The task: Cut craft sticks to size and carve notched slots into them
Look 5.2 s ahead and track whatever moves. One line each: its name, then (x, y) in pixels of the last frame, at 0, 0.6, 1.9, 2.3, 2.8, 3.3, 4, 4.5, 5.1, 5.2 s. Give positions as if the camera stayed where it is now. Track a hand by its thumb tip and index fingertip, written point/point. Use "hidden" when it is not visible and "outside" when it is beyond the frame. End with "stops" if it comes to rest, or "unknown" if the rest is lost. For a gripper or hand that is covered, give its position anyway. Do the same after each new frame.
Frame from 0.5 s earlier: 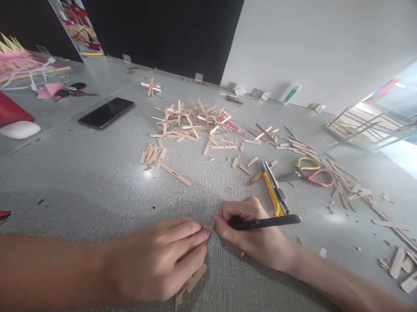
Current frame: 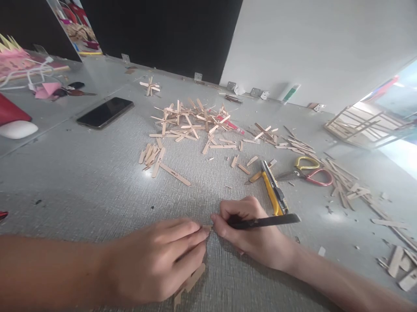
black pen: (265, 222) (274, 214) hidden (285, 168) stops
yellow and black utility knife: (272, 189) (272, 189) (276, 187) (297, 216) (286, 242) (284, 236) (282, 237) (285, 258) (292, 253) (295, 249)
marked wooden craft stick: (210, 228) (217, 228) (208, 223) (212, 239) (207, 227) (209, 225) stops
left hand: (199, 256)/(205, 248) (198, 262)/(206, 249) (198, 239)/(200, 220) (194, 217)/(204, 226) (189, 229)/(195, 227) (190, 228)/(206, 220) (190, 233)/(208, 219) (192, 234)/(207, 216) (188, 235)/(207, 218) (190, 237)/(207, 218)
right hand: (212, 221)/(238, 234) (249, 183)/(249, 192) (268, 167)/(268, 175) (222, 218)/(224, 223) (213, 222)/(219, 232) (214, 217)/(223, 231) (212, 215)/(224, 232) (210, 218)/(230, 234) (214, 217)/(233, 236) (215, 215)/(234, 235)

